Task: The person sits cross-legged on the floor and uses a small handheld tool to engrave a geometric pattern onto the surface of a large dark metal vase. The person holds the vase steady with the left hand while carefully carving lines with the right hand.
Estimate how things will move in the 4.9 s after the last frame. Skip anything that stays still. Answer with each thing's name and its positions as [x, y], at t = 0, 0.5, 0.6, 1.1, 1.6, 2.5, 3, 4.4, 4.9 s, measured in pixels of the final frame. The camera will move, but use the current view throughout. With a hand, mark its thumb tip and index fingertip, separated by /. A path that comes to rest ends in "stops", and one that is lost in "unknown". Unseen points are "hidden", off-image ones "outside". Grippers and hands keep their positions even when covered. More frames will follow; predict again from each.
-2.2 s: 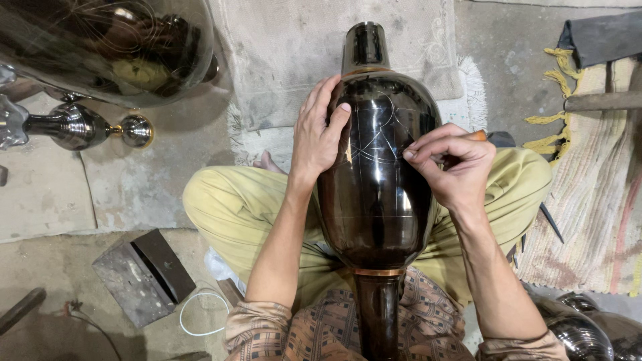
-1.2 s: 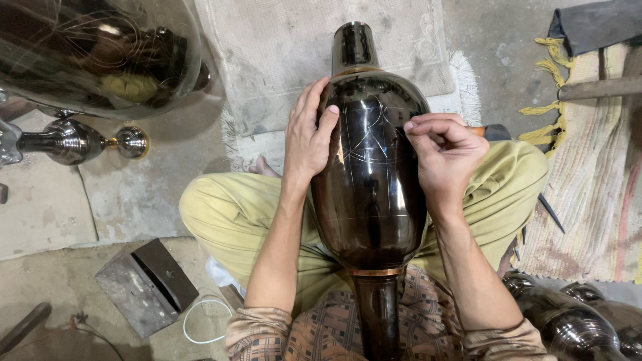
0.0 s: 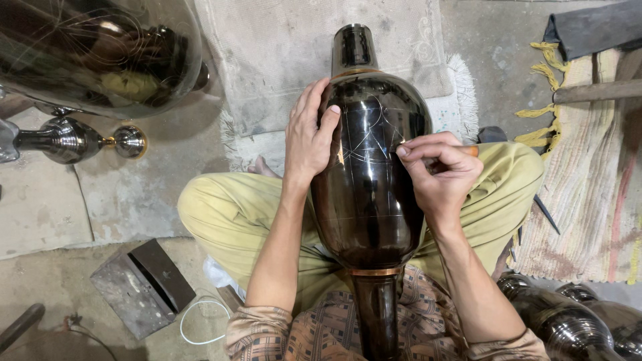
orange-handled engraving tool: [438, 150] [437, 158] [437, 157] [423, 109] [420, 111] [423, 116] [427, 122] [443, 126] [442, 129]
right hand: [402, 148]/[407, 154] [399, 156]/[404, 163] [400, 158]/[404, 164] [392, 119]/[392, 121] [389, 121]/[388, 121] [392, 127]/[394, 131] [394, 133]/[398, 137] [408, 125]/[413, 119] [407, 128]/[410, 123]

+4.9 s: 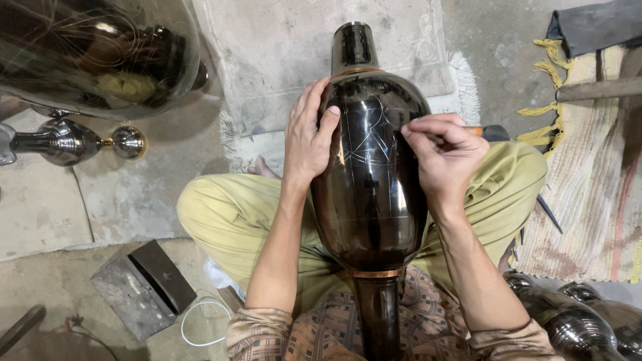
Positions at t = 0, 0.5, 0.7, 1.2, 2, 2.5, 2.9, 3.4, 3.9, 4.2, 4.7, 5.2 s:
orange-handled engraving tool: [444, 130] [443, 133] [446, 130] [445, 133] [443, 141] [442, 142] [442, 144] [473, 134] [446, 148] [456, 143] [465, 138] [455, 168]
left hand: [335, 106]/[324, 78] [336, 106]/[324, 77] [336, 106]/[324, 77] [337, 106]/[325, 77] [338, 106]/[325, 79] [339, 105]/[326, 77] [339, 106]/[326, 76] [325, 104]/[317, 80] [317, 110]/[305, 89] [291, 128]/[303, 111] [325, 88]/[321, 66] [311, 108]/[309, 92]
right hand: [408, 129]/[412, 125] [407, 133]/[411, 130] [411, 129]/[413, 126] [410, 132]/[413, 129] [407, 141]/[409, 138] [408, 144]/[411, 141] [405, 146]/[409, 144] [452, 129]/[456, 125] [438, 136]/[432, 169] [435, 141]/[433, 140] [445, 136]/[447, 114] [436, 168]/[436, 159]

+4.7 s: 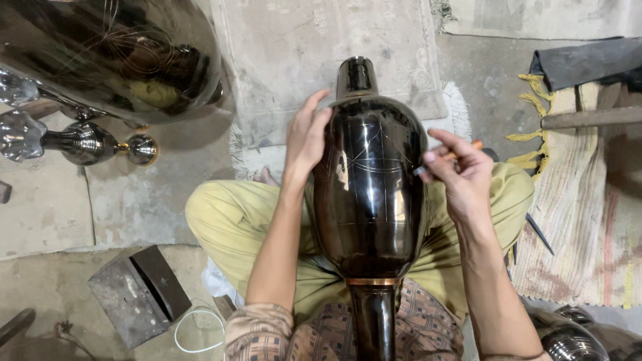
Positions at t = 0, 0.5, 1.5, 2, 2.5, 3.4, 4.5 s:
large dark metal vase with copper bands: [368, 189] [365, 191] [365, 177] stops
orange-handled engraving tool: [448, 157] [442, 188] [432, 150] [402, 121] [401, 124] [401, 128] [410, 139]
left hand: [325, 111]/[321, 93] [311, 128]/[310, 115] [328, 122]/[316, 95] stops
right hand: [431, 155]/[432, 136] [425, 187]/[425, 179] [400, 160]/[409, 129] [370, 130]/[372, 112] [371, 131]/[370, 127] [376, 138]/[371, 135] [383, 147]/[379, 147]

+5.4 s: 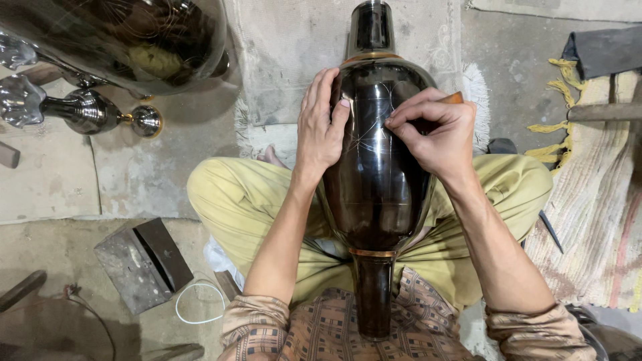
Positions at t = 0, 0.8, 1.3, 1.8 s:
orange-handled engraving tool: [425, 110] [433, 126] [437, 132] [452, 122]
right hand: [397, 121]/[393, 119] [403, 138]/[402, 138] [407, 141]/[407, 144] [414, 118]/[422, 112]

